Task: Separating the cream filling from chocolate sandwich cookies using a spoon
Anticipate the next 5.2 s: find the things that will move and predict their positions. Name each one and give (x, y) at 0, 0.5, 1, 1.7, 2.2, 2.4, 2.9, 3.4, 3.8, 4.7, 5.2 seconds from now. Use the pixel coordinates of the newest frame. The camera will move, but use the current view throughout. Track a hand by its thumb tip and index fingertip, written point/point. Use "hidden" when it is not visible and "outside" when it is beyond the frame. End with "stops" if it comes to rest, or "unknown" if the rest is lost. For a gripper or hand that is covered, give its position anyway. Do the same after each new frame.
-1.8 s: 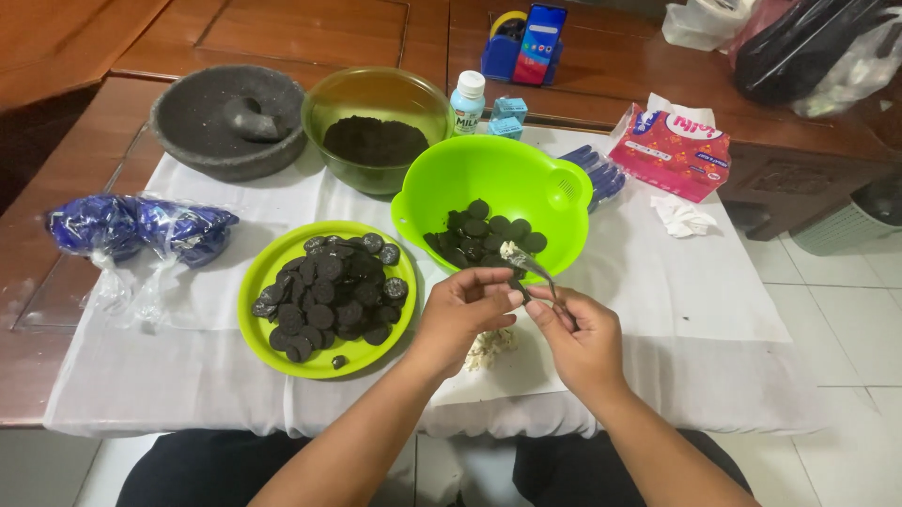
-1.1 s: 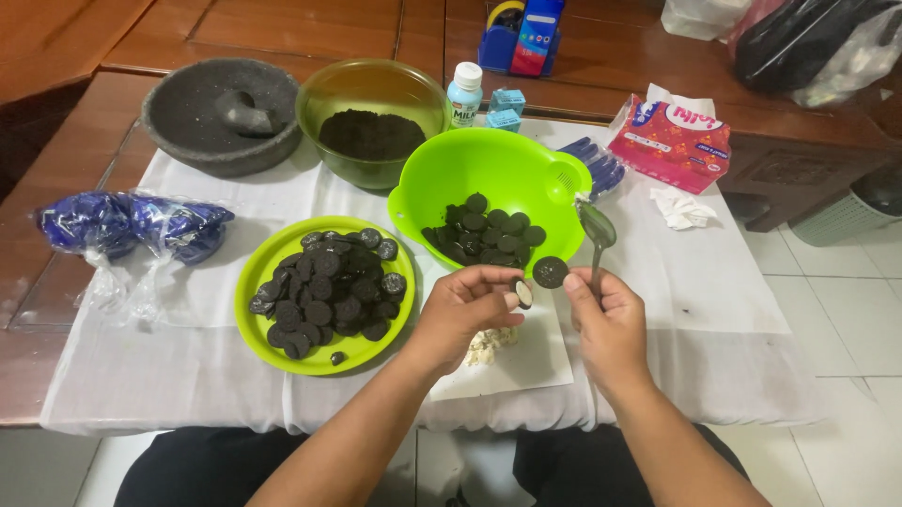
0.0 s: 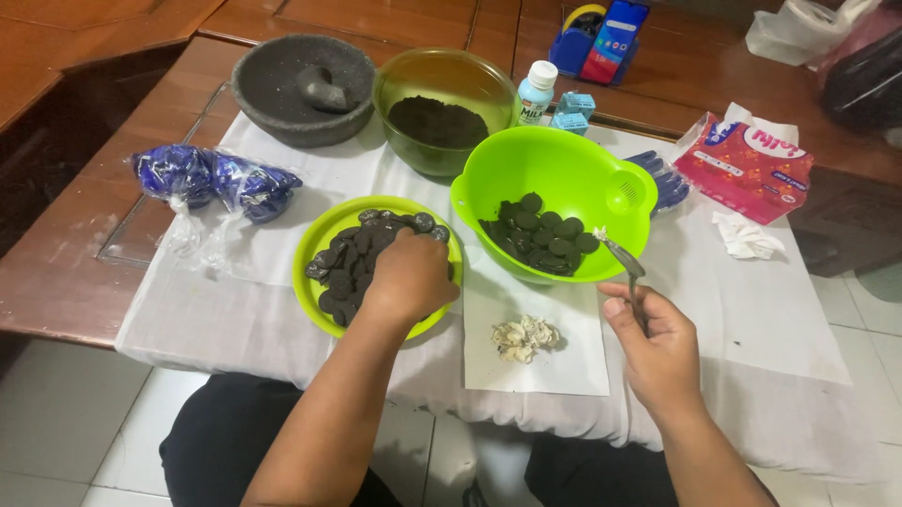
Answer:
metal spoon: (631, 272) (582, 280) (576, 278) (582, 273) (583, 276) (582, 276) (585, 277) (614, 271) (582, 285) (614, 321) (610, 330)
chocolate cookie half with cream: hidden (530, 243) (542, 244) (550, 251) (552, 254) (547, 250) (551, 254) (560, 267) (571, 275) (547, 335) (540, 327)
left hand: (451, 287)/(430, 267) (523, 271)/(523, 221) (538, 272)/(535, 231) (547, 281)/(547, 244) (549, 279)/(550, 247) (542, 272)/(542, 235) (547, 279)/(550, 242) (557, 288)/(549, 254) (571, 293)/(562, 268) (540, 348)/(532, 340) (535, 341)/(531, 331)
right hand: (605, 302)/(600, 286) (600, 323)/(573, 315) (596, 325)/(570, 321) (598, 315)/(575, 313) (598, 321)/(573, 316) (601, 322)/(574, 318) (602, 324)/(580, 320) (633, 308)/(610, 316) (611, 312)/(591, 320) (665, 352)/(654, 343) (651, 356)/(642, 350)

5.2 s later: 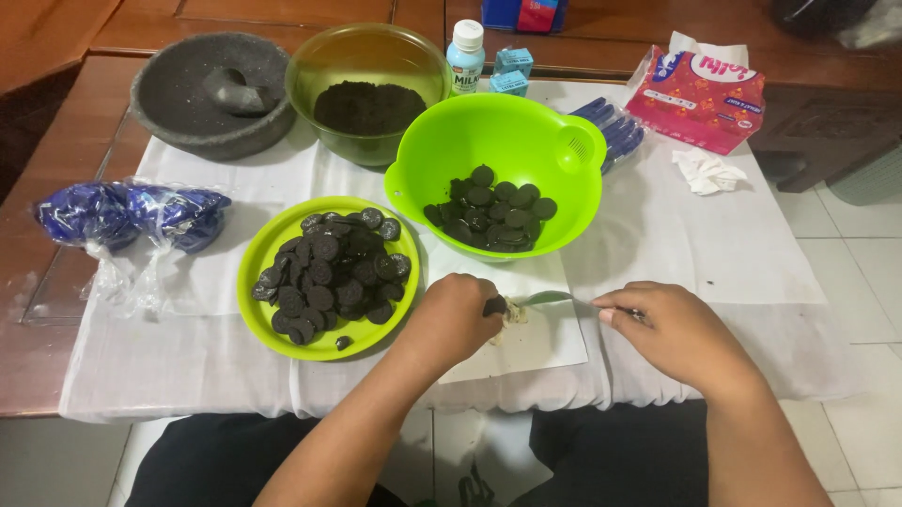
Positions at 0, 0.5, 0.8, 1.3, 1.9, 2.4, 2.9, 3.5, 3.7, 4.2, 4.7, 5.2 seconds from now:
metal spoon: (567, 296) (600, 236) (546, 243) (524, 251) (518, 257) (518, 258) (557, 262) (533, 270) (536, 269) (570, 248) (548, 253) (566, 248)
chocolate cookie half with cream: (495, 306) (507, 258) (512, 251) (498, 251) (480, 238) (461, 226) (497, 243) (490, 244) (493, 244) (481, 244) (493, 252) (530, 278)
left hand: (491, 322)/(487, 311) (505, 282)/(503, 247) (508, 272)/(508, 257) (496, 266)/(500, 264) (480, 253)/(474, 243) (465, 244)/(454, 223) (487, 268)/(490, 235) (485, 266)/(486, 233) (487, 266)/(488, 236) (484, 263)/(475, 229) (495, 275)/(484, 225) (512, 303)/(509, 220)
right hand: (609, 316)/(602, 310) (632, 273)/(603, 272) (568, 296)/(543, 288) (546, 308)/(524, 298) (538, 312)/(517, 301) (552, 316)/(533, 298) (583, 296)/(582, 278) (584, 298)/(570, 272) (593, 298)/(577, 271) (600, 292)/(578, 280) (579, 296)/(559, 288) (585, 289)/(560, 287)

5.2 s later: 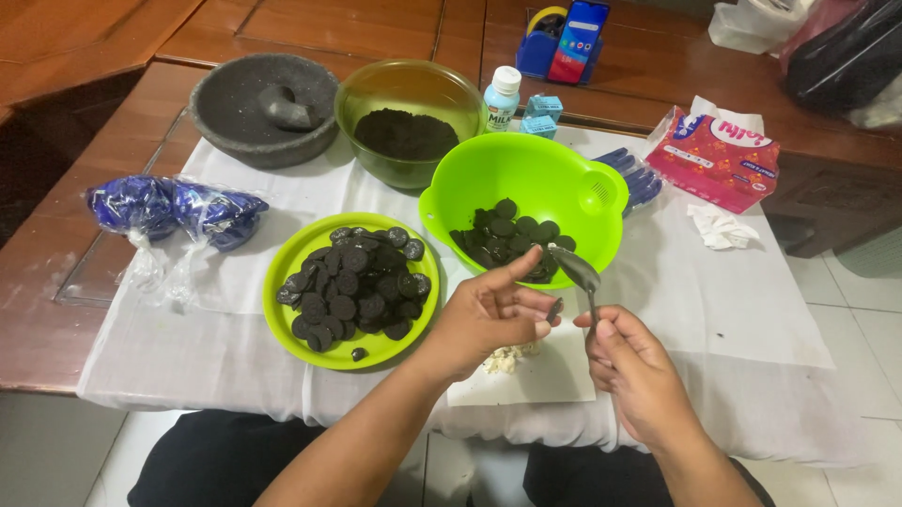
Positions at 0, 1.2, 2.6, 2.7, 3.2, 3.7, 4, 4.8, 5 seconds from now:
metal spoon: (588, 286) (626, 275) (608, 275) (591, 279) (590, 287) (563, 299) (555, 310) (597, 288) (608, 290)
chocolate cookie half with cream: hidden hidden (542, 256) (525, 278) (494, 306) (513, 314) (523, 329) (521, 317) (518, 313)
plain chocolate cookie half: hidden hidden hidden hidden (498, 306) (517, 314) (529, 329) (534, 308) (425, 248)
left hand: (536, 332)/(539, 254) (299, 254)/(293, 251) (538, 267)/(539, 250) (516, 293)/(521, 270) (487, 314)/(495, 295) (502, 325)/(509, 304) (518, 343)/(523, 328) (513, 337)/(522, 310) (426, 278)/(420, 254)
right hand: (603, 326)/(578, 322) (639, 314)/(615, 307) (607, 318)/(587, 313) (591, 325)/(565, 325) (589, 329)/(561, 332) (551, 346)/(537, 331) (535, 351)/(534, 335) (570, 330)/(558, 317) (578, 331)/(568, 316)

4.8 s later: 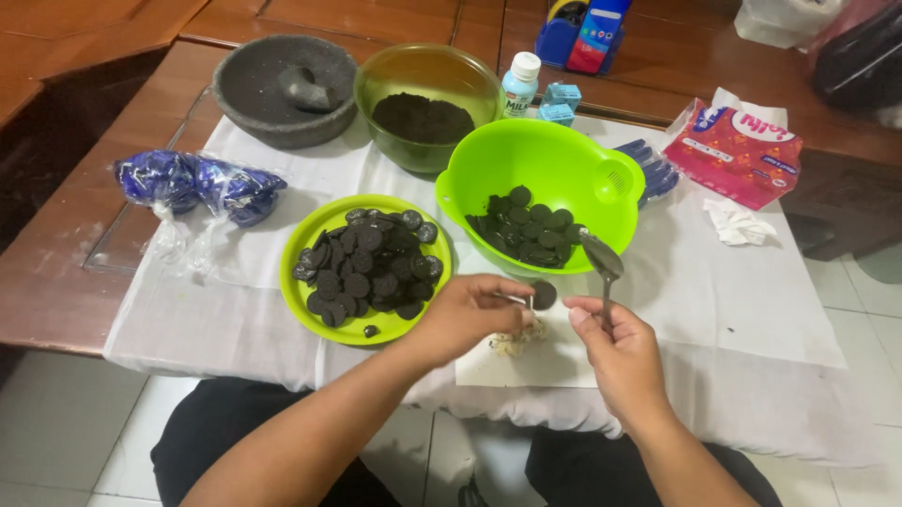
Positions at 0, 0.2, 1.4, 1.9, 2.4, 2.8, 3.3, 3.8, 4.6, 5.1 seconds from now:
metal spoon: (607, 277) (618, 280) (538, 301) (571, 285) (629, 273) (635, 274) (642, 272) (649, 274) (657, 270) (647, 268)
chocolate cookie half with cream: (530, 303) (527, 298) (507, 271) (499, 272) (442, 197) hidden hidden hidden hidden hidden
plain chocolate cookie half: (543, 294) (436, 232) hidden hidden hidden hidden hidden hidden hidden hidden
left hand: (521, 321)/(531, 296) (437, 260)/(432, 237) (497, 292)/(500, 261) (492, 286)/(494, 258) (446, 211)/(445, 187) (336, 222)/(322, 215) (323, 206)/(313, 197) (332, 220)/(312, 211) (519, 186)/(510, 182) (522, 195)/(513, 184)
right hand: (578, 318)/(567, 305) (586, 320)/(577, 304) (554, 341)/(531, 330) (583, 324)/(559, 314) (650, 309)/(638, 305) (657, 310)/(643, 305) (663, 308)/(651, 303) (667, 309)/(653, 303) (674, 305)/(654, 305) (664, 305)/(647, 305)

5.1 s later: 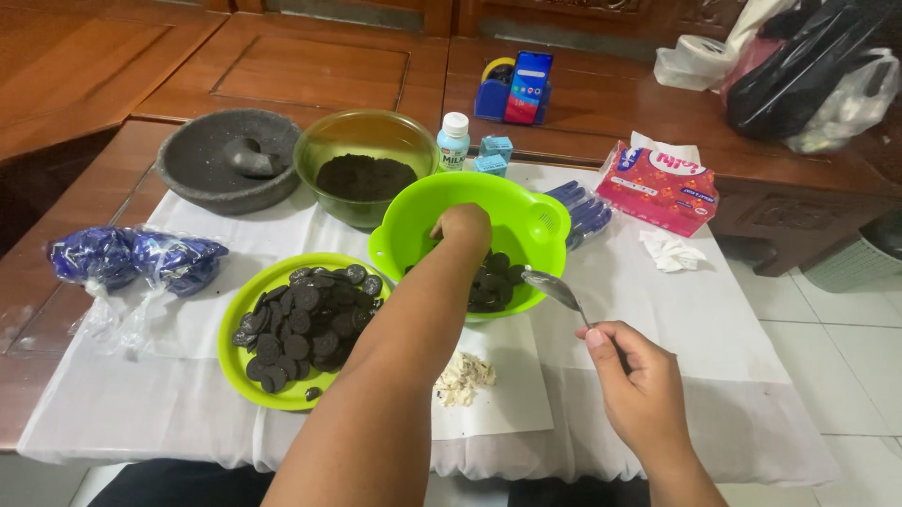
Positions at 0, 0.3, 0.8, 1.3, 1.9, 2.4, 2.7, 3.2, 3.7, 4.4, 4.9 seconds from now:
metal spoon: (574, 304) (583, 299) (530, 305) (488, 319) (549, 283) (523, 291) (521, 301) (512, 313) (521, 315) (529, 296) (530, 276)
chocolate cookie half with cream: hidden hidden (483, 305) (466, 322) (476, 317) (478, 334) (448, 298) (451, 297) (447, 297) (393, 287) (356, 280)
plain chocolate cookie half: hidden hidden (488, 305) (495, 303) (505, 300) (496, 329) hidden hidden hidden hidden hidden
left hand: (472, 239)/(463, 229) (481, 234)/(477, 225) (476, 308)/(480, 297) (473, 332)/(467, 309) (470, 326)/(478, 303) (472, 352)/(480, 324) (443, 307)/(447, 284) (453, 313)/(451, 280) (446, 308)/(445, 278) (272, 306)/(262, 316) (350, 298)/(352, 260)
right hand: (592, 339)/(578, 339) (600, 334)/(582, 335) (500, 334)/(503, 310) (471, 336)/(473, 324) (523, 309)/(515, 310) (511, 331)/(506, 328) (547, 306)/(539, 307) (539, 315)/(535, 319) (547, 313)/(543, 320) (553, 310)/(556, 298) (547, 311)/(526, 306)

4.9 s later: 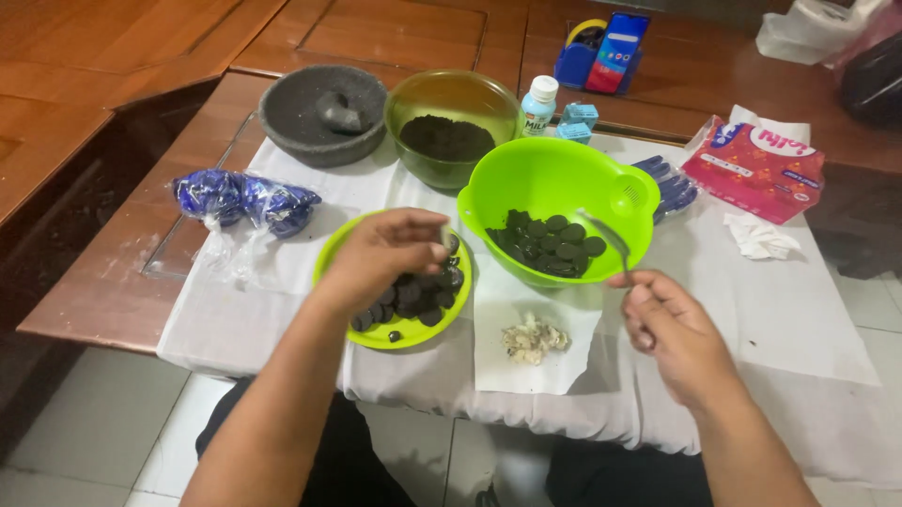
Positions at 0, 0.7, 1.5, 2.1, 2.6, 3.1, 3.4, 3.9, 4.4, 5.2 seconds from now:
metal spoon: (622, 249) (587, 281) (594, 273) (608, 271) (638, 268) (689, 264) (695, 264) (678, 260) (613, 275) (576, 309)
chocolate cookie half with cream: (448, 239) (556, 246) (565, 254) (572, 257) hidden hidden hidden hidden hidden hidden
chocolate sandwich cookie: hidden hidden hidden hidden hidden hidden hidden hidden (567, 296) (558, 314)
left hand: (444, 256)/(444, 219) (552, 274)/(552, 233) (561, 277)/(560, 241) (557, 284)/(561, 248) (409, 267)/(413, 256) (538, 198)/(536, 186) (566, 210)/(567, 200) (549, 203)/(548, 203) (556, 296)/(553, 281) (562, 320)/(557, 304)
right hand: (638, 285)/(613, 279) (604, 325)/(584, 316) (608, 316)/(585, 306) (619, 315)/(597, 302) (647, 312)/(626, 299) (691, 308)/(667, 293) (698, 307)/(672, 294) (686, 301)/(659, 292) (586, 315)/(587, 303) (569, 319)/(574, 320)

